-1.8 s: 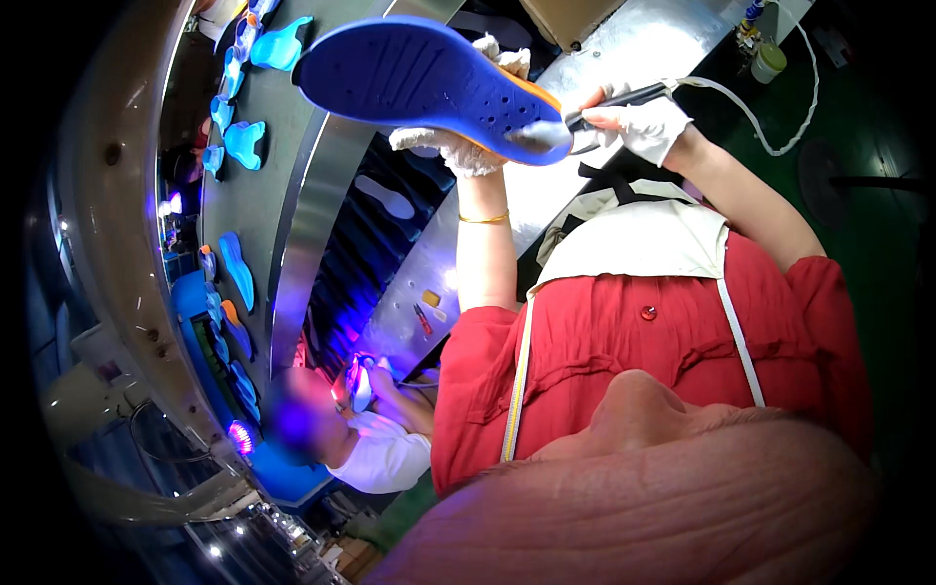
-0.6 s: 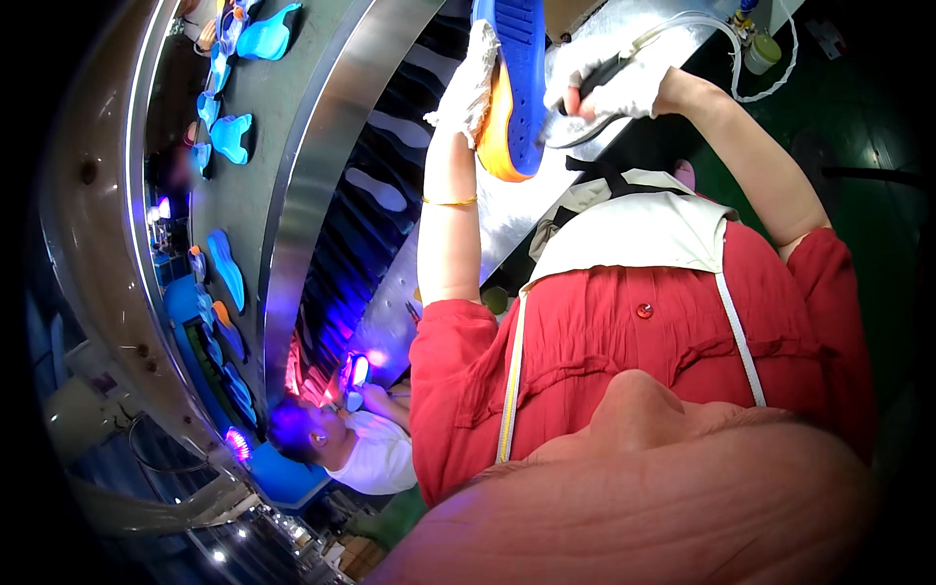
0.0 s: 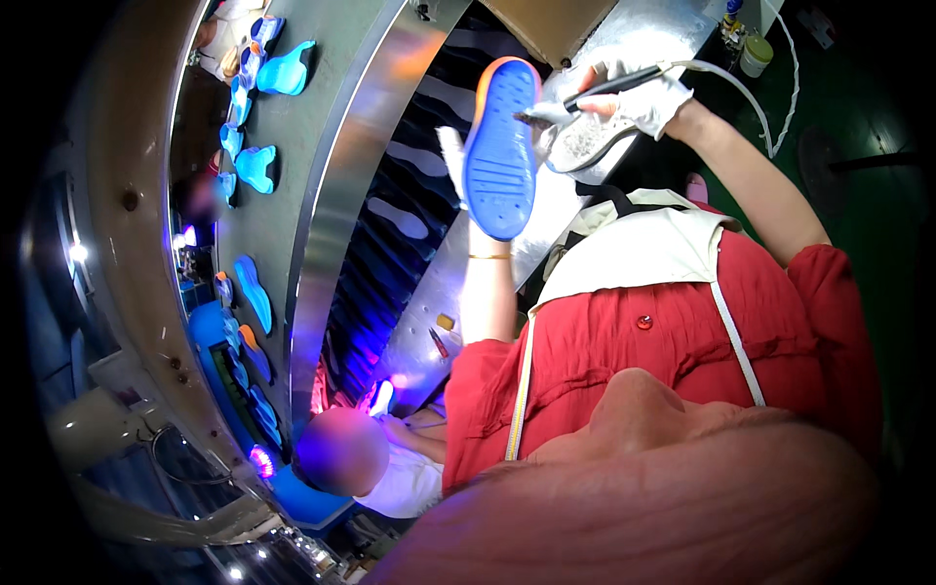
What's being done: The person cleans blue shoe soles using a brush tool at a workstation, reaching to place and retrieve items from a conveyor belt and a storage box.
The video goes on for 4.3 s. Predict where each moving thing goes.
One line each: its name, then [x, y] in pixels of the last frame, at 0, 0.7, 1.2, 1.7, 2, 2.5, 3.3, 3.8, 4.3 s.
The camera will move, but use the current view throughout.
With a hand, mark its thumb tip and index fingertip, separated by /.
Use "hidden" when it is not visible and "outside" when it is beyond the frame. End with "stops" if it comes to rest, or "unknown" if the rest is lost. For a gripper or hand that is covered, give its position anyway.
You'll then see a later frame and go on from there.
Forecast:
dark blue insole with orange heel: [502, 148] [551, 130] [515, 122] [500, 100] [477, 87] [470, 84] [501, 79] [556, 106] [563, 115]
black-handled brush with hose: [603, 91] [593, 85] [593, 154] [599, 106] [594, 156] [596, 132] [587, 145] [594, 111] [603, 103]
left hand: [473, 122]/[505, 95] [490, 118]/[532, 84] [458, 118]/[497, 84] [444, 139]/[497, 81] [444, 131]/[494, 69] [436, 129]/[482, 68] [437, 98]/[483, 65] [527, 76]/[557, 85] [538, 76]/[565, 87]
right hand: [580, 110]/[581, 94] [571, 100]/[570, 85] [576, 171]/[571, 156] [577, 115]/[579, 109] [573, 170]/[572, 161] [575, 151]/[572, 140] [581, 162]/[574, 152] [587, 148]/[579, 142] [610, 132]/[594, 120]

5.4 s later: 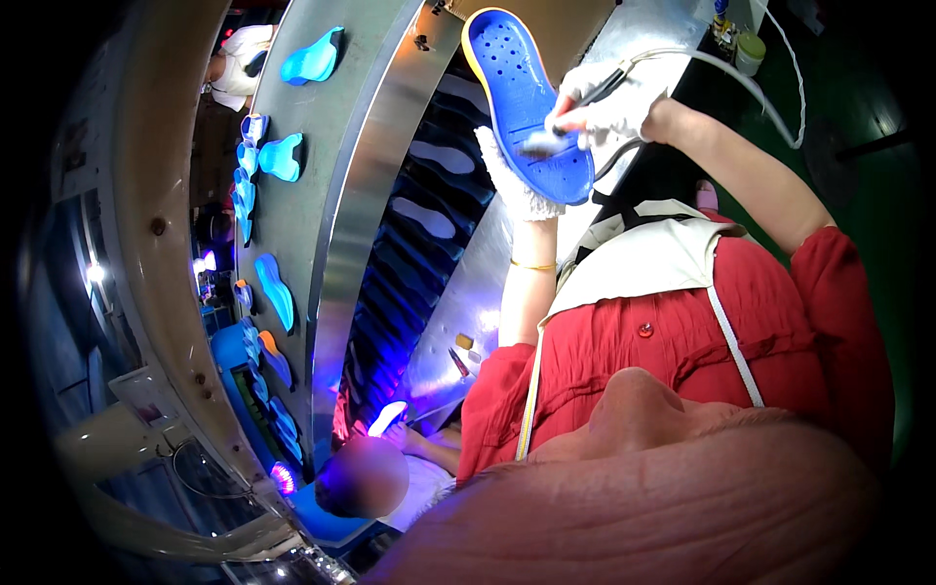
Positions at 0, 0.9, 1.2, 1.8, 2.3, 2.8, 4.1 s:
dark blue insole with orange heel: [525, 110] outside outside stops
black-handled brush with hose: [588, 99] [619, 42] [641, 61] [607, 85] [575, 100] [540, 104] [585, 137]
light blue insole: [312, 60] [312, 60] [303, 61] [276, 162] [471, 252] [552, 176] [502, 153]
left hand: [477, 131]/[526, 99] [304, 28]/outside [348, 31]/[327, 30] [302, 163]/[287, 165] [330, 209]/[368, 198] [453, 174]/[502, 123] [440, 183]/[502, 113]
right hand: [554, 127]/[559, 124] [607, 54]/[601, 40] [624, 79]/[621, 61] [596, 102]/[588, 87] [563, 107]/[559, 90] [522, 117]/[522, 104] [553, 159]/[553, 162]

